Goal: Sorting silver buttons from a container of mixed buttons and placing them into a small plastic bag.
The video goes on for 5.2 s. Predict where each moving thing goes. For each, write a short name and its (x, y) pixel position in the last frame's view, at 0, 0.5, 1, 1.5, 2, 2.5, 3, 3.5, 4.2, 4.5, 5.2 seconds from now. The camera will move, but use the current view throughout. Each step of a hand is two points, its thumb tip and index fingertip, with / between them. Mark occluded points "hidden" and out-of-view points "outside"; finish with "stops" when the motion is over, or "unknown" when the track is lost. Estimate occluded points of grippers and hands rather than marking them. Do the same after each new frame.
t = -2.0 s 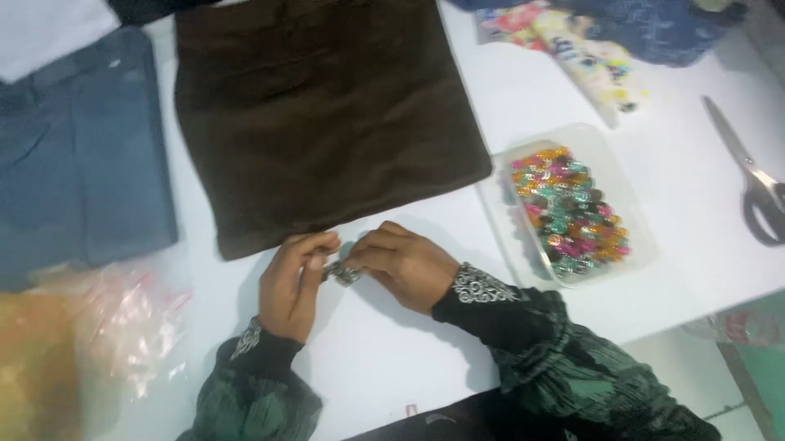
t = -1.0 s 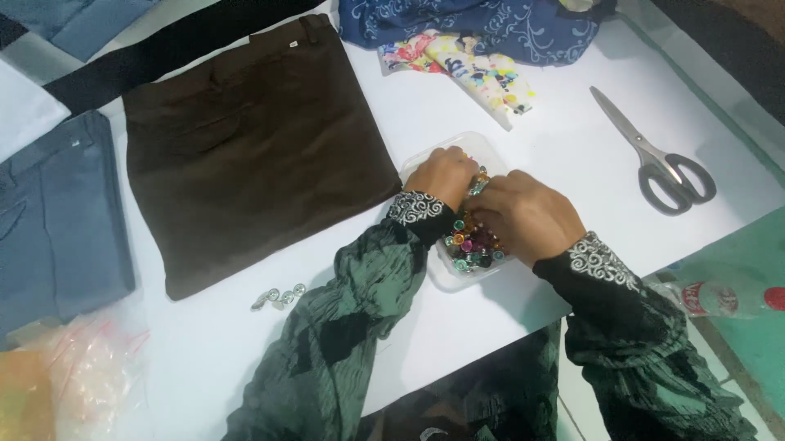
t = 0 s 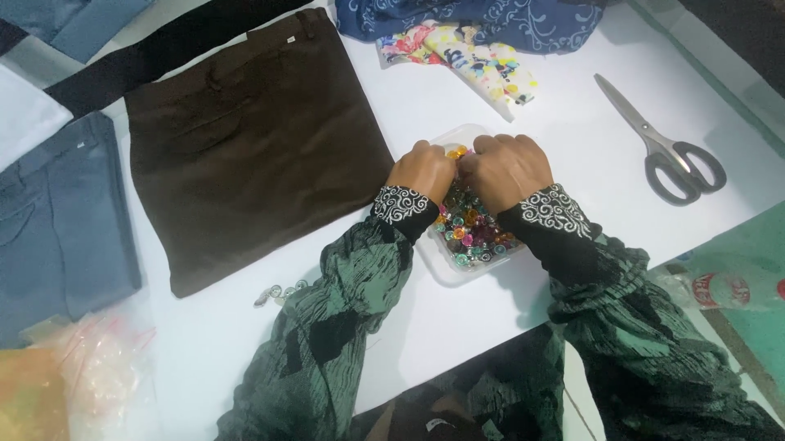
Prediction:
silver button: hidden hidden hidden hidden hidden hidden (480, 172) (530, 140) hidden hidden hidden
left hand: (439, 174)/(437, 175) (449, 156)/(452, 151) (444, 148)/(457, 132) (444, 150)/(460, 133) (453, 173)/(459, 166) (449, 178)/(456, 173) (461, 176)/(467, 167) (471, 176)/(476, 173) (474, 190)/(464, 181) (461, 175)/(469, 166) (450, 163)/(460, 150)
right hand: (468, 170)/(470, 170) (488, 156)/(479, 154) (494, 144)/(483, 145) (496, 152)/(484, 155) (484, 168)/(478, 165) (480, 181)/(490, 179) (484, 173)/(485, 166) (533, 147)/(511, 139) (476, 197)/(472, 193) (472, 202)/(471, 196) (473, 168)/(470, 169)

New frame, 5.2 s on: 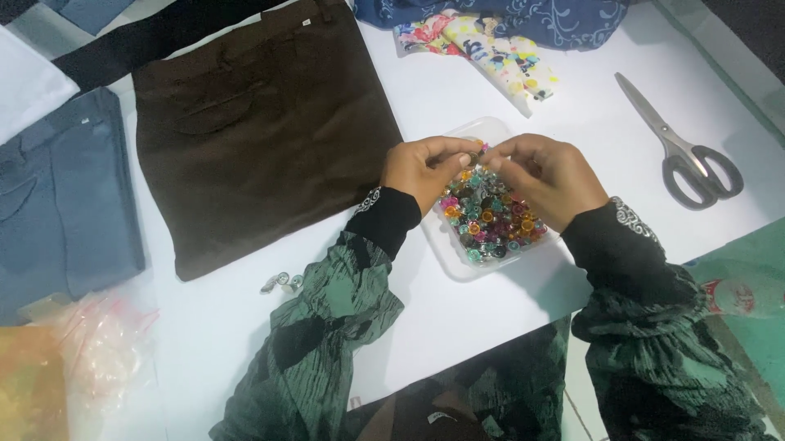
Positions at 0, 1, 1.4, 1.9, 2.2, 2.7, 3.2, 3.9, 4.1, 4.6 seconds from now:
silver button: (476, 157) (377, 195) (249, 261) (237, 269) (241, 268) hidden hidden hidden hidden hidden
left hand: (465, 157)/(476, 144) (368, 196)/(379, 184) (243, 261)/(247, 249) (235, 268)/(237, 259) (238, 267)/(242, 257) (276, 280)/(272, 262) (394, 303)/(393, 276) (471, 286)/(489, 274) stops
right hand: (488, 163)/(485, 163) (487, 185)/(477, 142) (318, 261)/(288, 256) (286, 259)/(261, 265) (279, 268)/(264, 270) (270, 275)/(269, 273) (437, 210)/(432, 206) (495, 174)/(468, 172) (471, 179)/(458, 172) (470, 201)/(463, 189)

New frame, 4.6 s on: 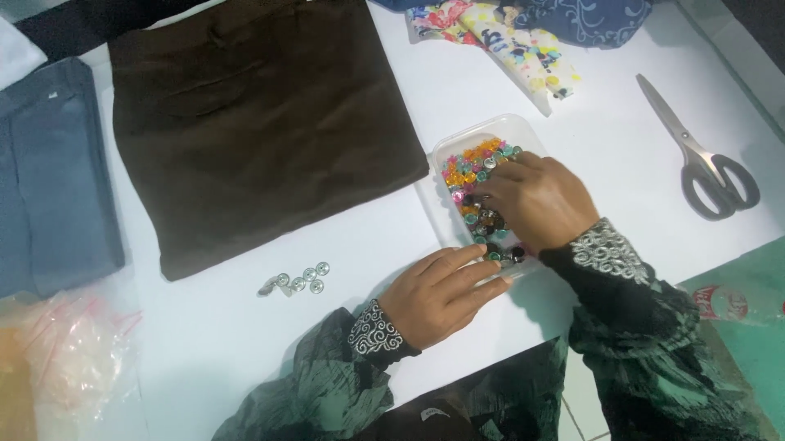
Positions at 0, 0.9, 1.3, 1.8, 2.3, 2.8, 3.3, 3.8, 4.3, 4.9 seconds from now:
right hand: (485, 204)/(478, 191) (483, 201)/(486, 193) (520, 175)/(516, 176) (522, 186)/(514, 188) (489, 202)/(494, 188) (526, 179)/(514, 178) (505, 186)/(502, 181) (506, 190)/(502, 174) (515, 173)/(510, 177) (489, 198)/(485, 190)

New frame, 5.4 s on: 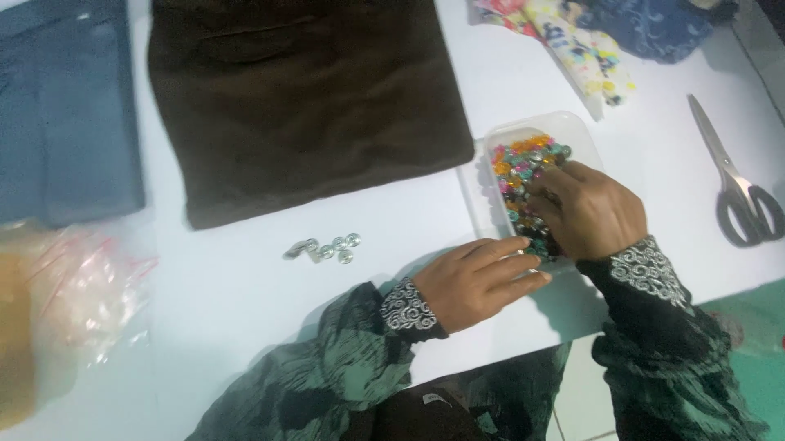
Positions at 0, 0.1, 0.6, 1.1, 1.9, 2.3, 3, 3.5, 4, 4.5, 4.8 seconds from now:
left hand: (519, 282)/(543, 277) (517, 282)/(540, 279) (269, 265)/(273, 221) (303, 309)/(290, 222) (294, 264)/(296, 251) (302, 272)/(290, 256) (283, 251)/(267, 249) (289, 248)/(281, 256) (284, 251)/(280, 255) (277, 265)/(274, 244) (279, 261)/(279, 253)
right hand: (535, 199)/(533, 187) (538, 185)/(540, 176) (332, 257)/(324, 252) (301, 278)/(284, 255) (342, 249)/(327, 237) (325, 254)/(319, 232) (315, 255)/(312, 251) (324, 240)/(325, 235) (362, 239)/(350, 226) (352, 261)/(338, 238) (341, 265)/(329, 250)

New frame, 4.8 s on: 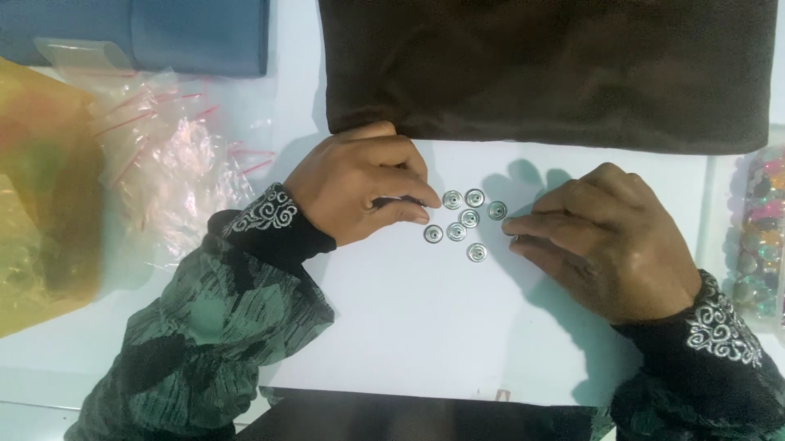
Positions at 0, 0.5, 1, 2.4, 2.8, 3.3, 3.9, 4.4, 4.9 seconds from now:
silver button: (415, 200) (425, 216) (424, 217) hidden hidden hidden hidden hidden hidden
left hand: (429, 215)/(434, 205) (432, 203)/(439, 197) (433, 203)/(437, 194) (416, 179)/(441, 162) (420, 184)/(443, 169) (444, 261)/(440, 247) (440, 247)/(430, 243) (511, 297)/(507, 288) outside
right hand: (513, 247)/(510, 225) (520, 220)/(523, 204) (498, 235)/(488, 215) (447, 241)/(406, 225) (494, 278)/(466, 250) (489, 213)/(485, 202) (466, 332)/(455, 315) (539, 355)/(540, 361) outside

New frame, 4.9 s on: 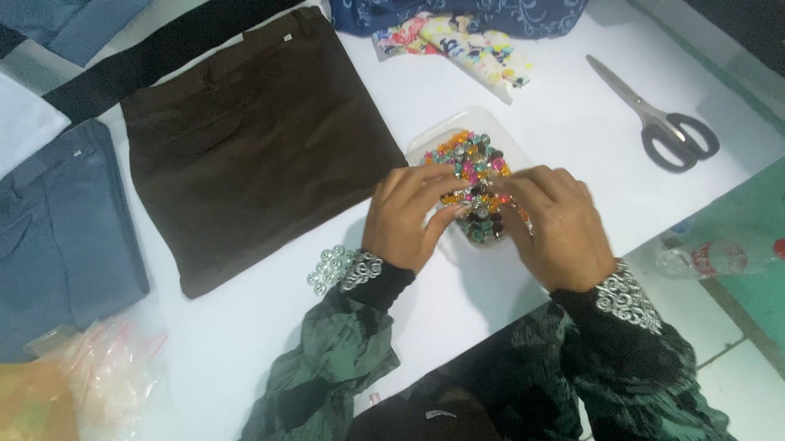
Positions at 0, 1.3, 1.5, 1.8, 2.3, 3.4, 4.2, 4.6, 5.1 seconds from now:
small clear zip bag: hidden hidden hidden hidden (99, 416) (211, 287) (219, 308) (220, 317) (221, 320)
left hand: (463, 209)/(463, 189) (365, 303)/(355, 281) (168, 417)/(145, 395) outside outside (211, 298)/(209, 296) (232, 305)/(212, 319) (257, 316)/(228, 286) (247, 307)/(222, 293)

